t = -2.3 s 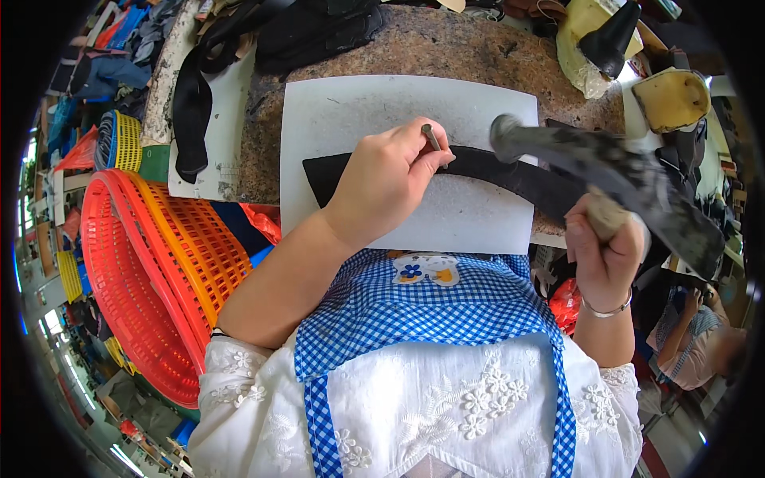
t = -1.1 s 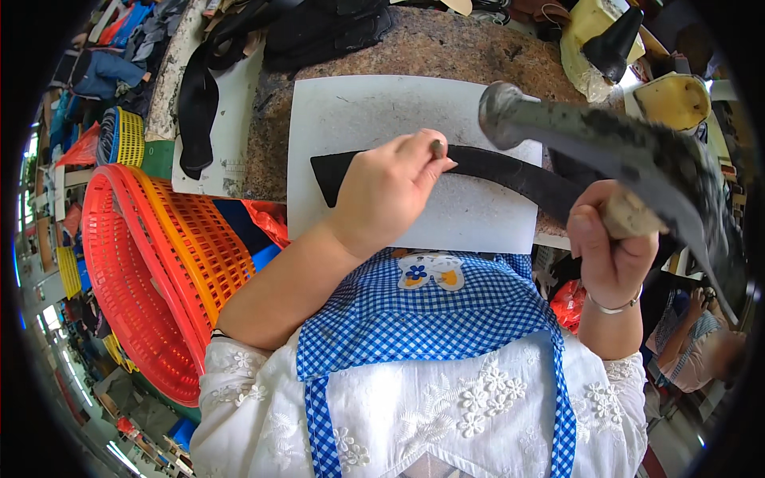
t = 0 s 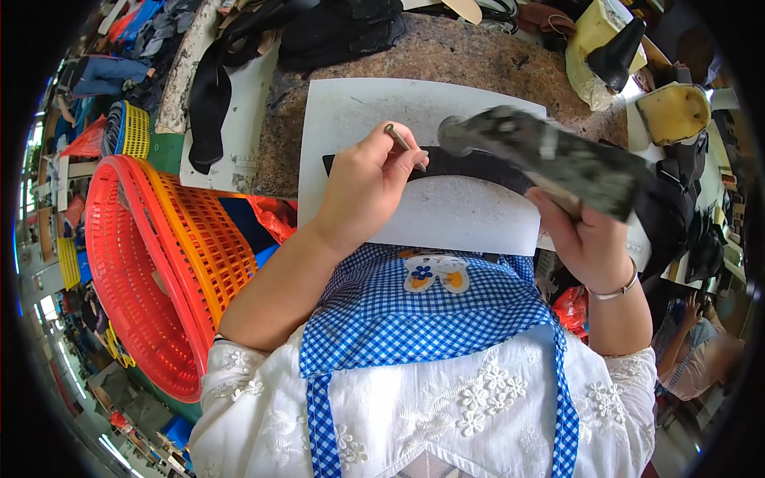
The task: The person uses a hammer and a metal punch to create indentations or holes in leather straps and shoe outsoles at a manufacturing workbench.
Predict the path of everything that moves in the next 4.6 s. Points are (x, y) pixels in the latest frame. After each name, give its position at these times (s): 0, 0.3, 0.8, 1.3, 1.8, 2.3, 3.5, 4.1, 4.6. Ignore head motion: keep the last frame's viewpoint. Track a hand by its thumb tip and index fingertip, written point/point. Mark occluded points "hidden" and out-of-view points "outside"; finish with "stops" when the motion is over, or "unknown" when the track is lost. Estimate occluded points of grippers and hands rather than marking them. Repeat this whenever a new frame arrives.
claw hammer with wooden handle: (556, 165) (562, 178) (525, 192) (532, 185) (587, 120) (609, 128) (565, 228) (562, 222) (534, 208)
thin metal punch: (403, 145) hidden hidden hidden (388, 157) (381, 153) (378, 159) (390, 162) hidden
left hand: (427, 155)/(418, 148) (426, 164)/(419, 158) (416, 164)/(411, 158) (419, 171)/(413, 162) (398, 164)/(397, 158) (391, 160)/(393, 156) (388, 166)/(388, 157) (398, 174)/(398, 163) (417, 181)/(408, 168)
right hand: (534, 202)/(543, 189) (530, 200)/(536, 196) (524, 200)/(530, 185) (518, 206)/(525, 189) (539, 178)/(544, 182) (548, 195)/(555, 201) (534, 260)/(536, 260) (532, 248)/(530, 266) (546, 201)/(540, 199)

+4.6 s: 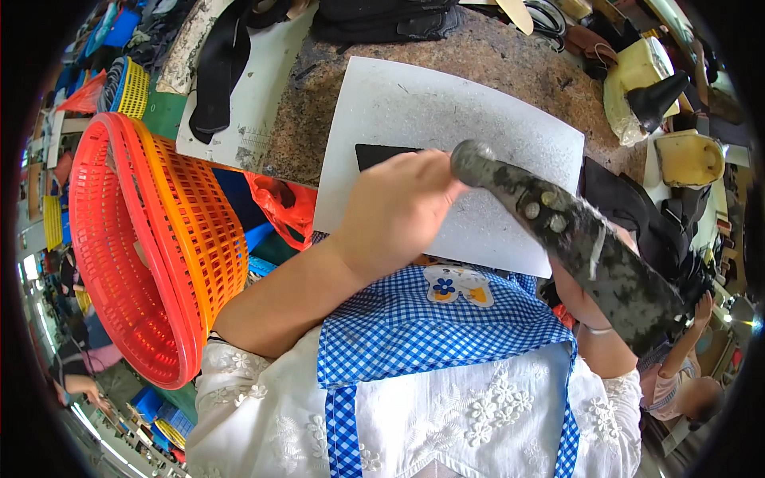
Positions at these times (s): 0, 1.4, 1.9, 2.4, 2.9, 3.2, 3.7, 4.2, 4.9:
claw hammer with wooden handle: (574, 239) (624, 202) (653, 176) (609, 161) (593, 154) (540, 180) (548, 176) (530, 182) (528, 175)
thin metal punch: hidden (444, 178) (413, 167) (400, 167) (389, 166) (379, 165) (365, 166) (356, 170) (348, 173)
left hand: (459, 189)/(453, 174) (438, 190)/(435, 180) (417, 178)/(418, 171) (412, 178)/(408, 171) (399, 174)/(397, 169) (395, 173)/(386, 171) (382, 172)/(381, 170) (372, 176)/(366, 171) (365, 178)/(357, 173)
right hand: (588, 236)/(579, 231) (560, 237)/(561, 224) (575, 234)/(573, 227) (549, 214)/(553, 223) (548, 214)/(552, 220) (526, 219)/(522, 199) (520, 218)/(525, 200) (511, 226)/(510, 205) (495, 230)/(493, 203)

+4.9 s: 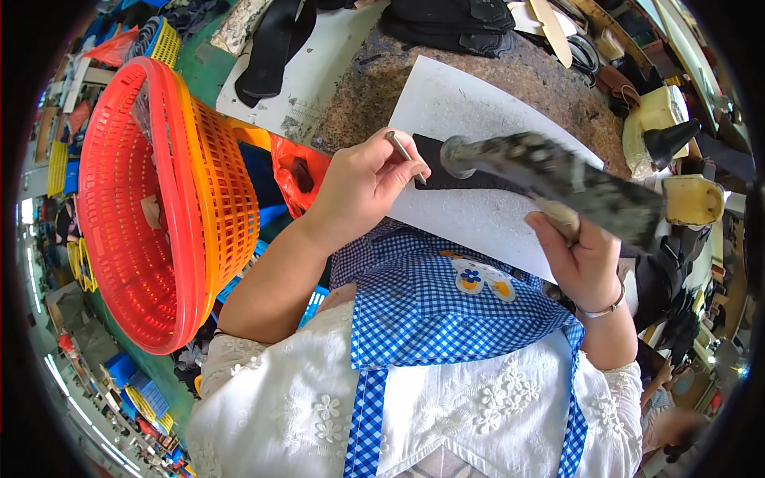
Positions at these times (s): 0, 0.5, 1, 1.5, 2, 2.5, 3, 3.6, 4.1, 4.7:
claw hammer with wooden handle: (559, 185) (550, 189) (540, 164) (564, 133) (571, 144) stops
thin metal punch: (405, 157) (399, 155) (421, 148) (442, 143) (408, 182) (416, 249) (419, 247) (423, 245) (430, 250) (438, 256)
curved black leather strap: (478, 180) (478, 180) (478, 180) (552, 183) (544, 226) (505, 243) (505, 246) (506, 247) (508, 248) (518, 247)
left hand: (420, 164)/(413, 158) (415, 164)/(408, 160) (417, 172)/(414, 171) (444, 164)/(440, 139) (440, 182)/(436, 174) (411, 216)/(401, 219) (416, 215)/(403, 219) (419, 216)/(406, 220) (433, 225)/(427, 227) (426, 227)/(410, 227)
right hand: (530, 226)/(532, 202) (528, 228)/(528, 201) (536, 199)/(550, 186) (583, 168)/(596, 151) (606, 273)/(617, 257) (578, 283)/(578, 272) stops

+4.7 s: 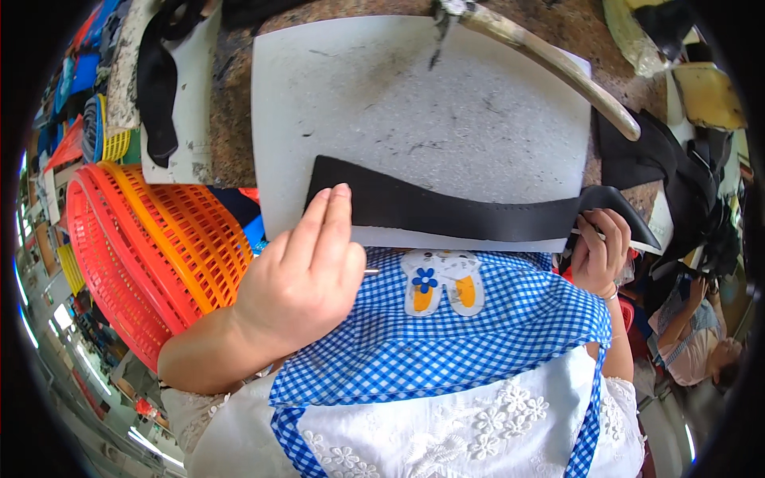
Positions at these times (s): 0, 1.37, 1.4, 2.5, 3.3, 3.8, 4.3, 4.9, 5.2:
claw hammer with wooden handle: (532, 50) (532, 50) (532, 50) (532, 50) (532, 50) (524, 43) outside outside outside
thin metal punch: (368, 271) hidden hidden (261, 126) outside outside outside (199, 1) (186, 8)
curved black leather strap: (484, 221) (653, 147) (652, 144) hidden hidden hidden hidden hidden hidden
bundle of black leather straps: (651, 161) (647, 155) (645, 153) (744, 282) hidden hidden hidden hidden hidden
long black leather strip: (155, 54) (155, 54) (155, 54) (155, 54) (155, 54) (155, 54) (136, 36) (157, 7) outside
left hand: (342, 241)/(323, 249) (619, 174)/(627, 172) (599, 172)/(607, 172) (294, 105)/(275, 140) outside/(228, 1) outside/(246, 1) outside/(190, 8) outside/(148, 7) (180, 19)/(170, 17)
right hand: (584, 228)/(583, 217) (685, 198)/(704, 167) (676, 194)/(697, 155) unknown

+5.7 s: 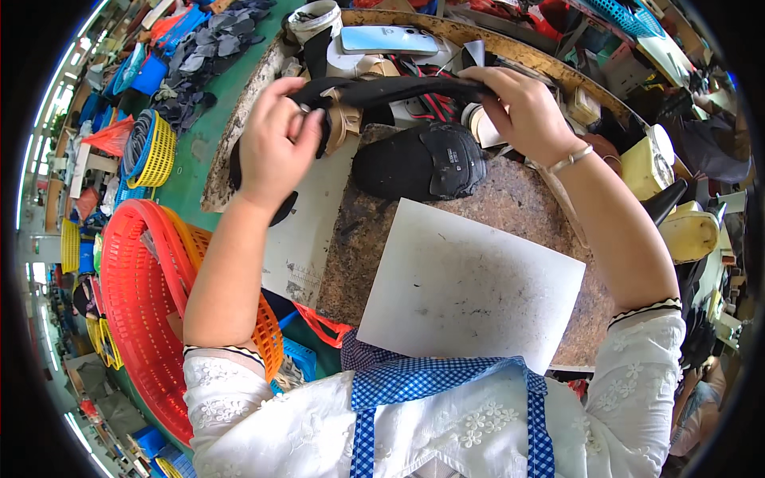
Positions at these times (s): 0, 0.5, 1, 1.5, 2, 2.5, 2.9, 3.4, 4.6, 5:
claw hammer with wooden handle: (557, 194) (557, 194) (557, 194) (557, 194) (549, 171) (587, 184) (642, 277) (648, 330) (567, 348) (647, 340)
thin metal punch: (324, 135) (344, 141) (381, 153) (442, 220) (447, 344) (436, 366) (422, 367) (447, 274) (478, 308) (504, 308)
long black leather strip: (317, 93) (271, 126) stops
stack of black leather shoe pieces: (418, 163) (426, 142) (456, 182) (485, 178) (437, 181) stops
rounded black leather shoe piece: hidden hidden (459, 229) (496, 182) (469, 262) (468, 292) (498, 322) (466, 287) stops
left hand: (324, 122)/(299, 130) (374, 133)/(342, 152) (434, 231)/(407, 144) (438, 204)/(424, 204) (436, 309)/(433, 314) (436, 343)/(424, 351) (454, 338)/(430, 364) (437, 273)/(441, 271) (490, 317)/(492, 309) (505, 318)/(505, 313)
right hand: (483, 108)/(465, 84) (482, 135)/(483, 119) (509, 200)/(518, 200) (534, 197)/(542, 182) (556, 198)/(567, 177) (587, 188)/(592, 178) (623, 305)/(614, 300) (613, 359)/(610, 353) (556, 366)/(561, 355) (595, 366)/(601, 358)

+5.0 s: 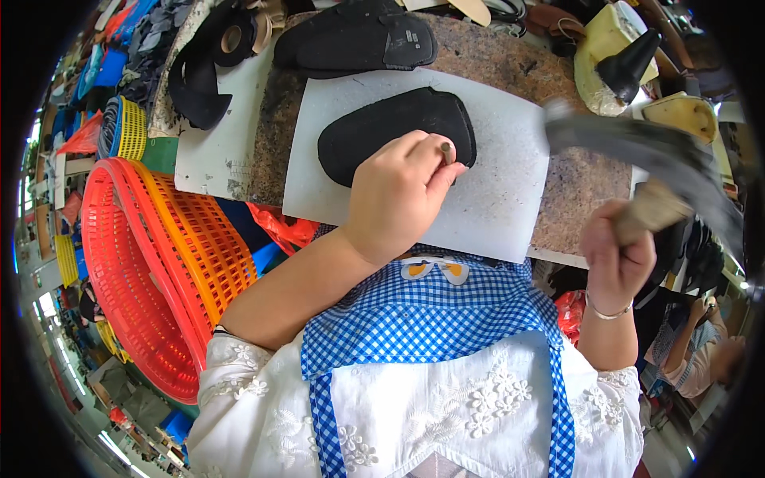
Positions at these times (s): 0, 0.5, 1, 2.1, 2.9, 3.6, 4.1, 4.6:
claw hammer with wooden handle: (655, 185) (609, 164) (566, 209) (591, 159) (550, 157) (585, 150) (515, 170) (593, 177)
thin metal punch: (447, 153) (411, 153) hidden (410, 149) (394, 148) (408, 160) (416, 160) (424, 159)
left hand: (452, 168)/(449, 158) (422, 161)/(425, 156) (450, 173)/(451, 163) (423, 159)/(421, 154) (417, 158)/(414, 152) (412, 173)/(406, 163) (406, 169)/(401, 163) (436, 172)/(440, 163)
right hand: (589, 233)/(596, 219) (569, 215)/(575, 205) (578, 225)/(577, 213) (563, 209)/(570, 199) (539, 200)/(543, 181) (532, 193)/(540, 185) (529, 195)/(534, 180) (559, 223)/(566, 215)

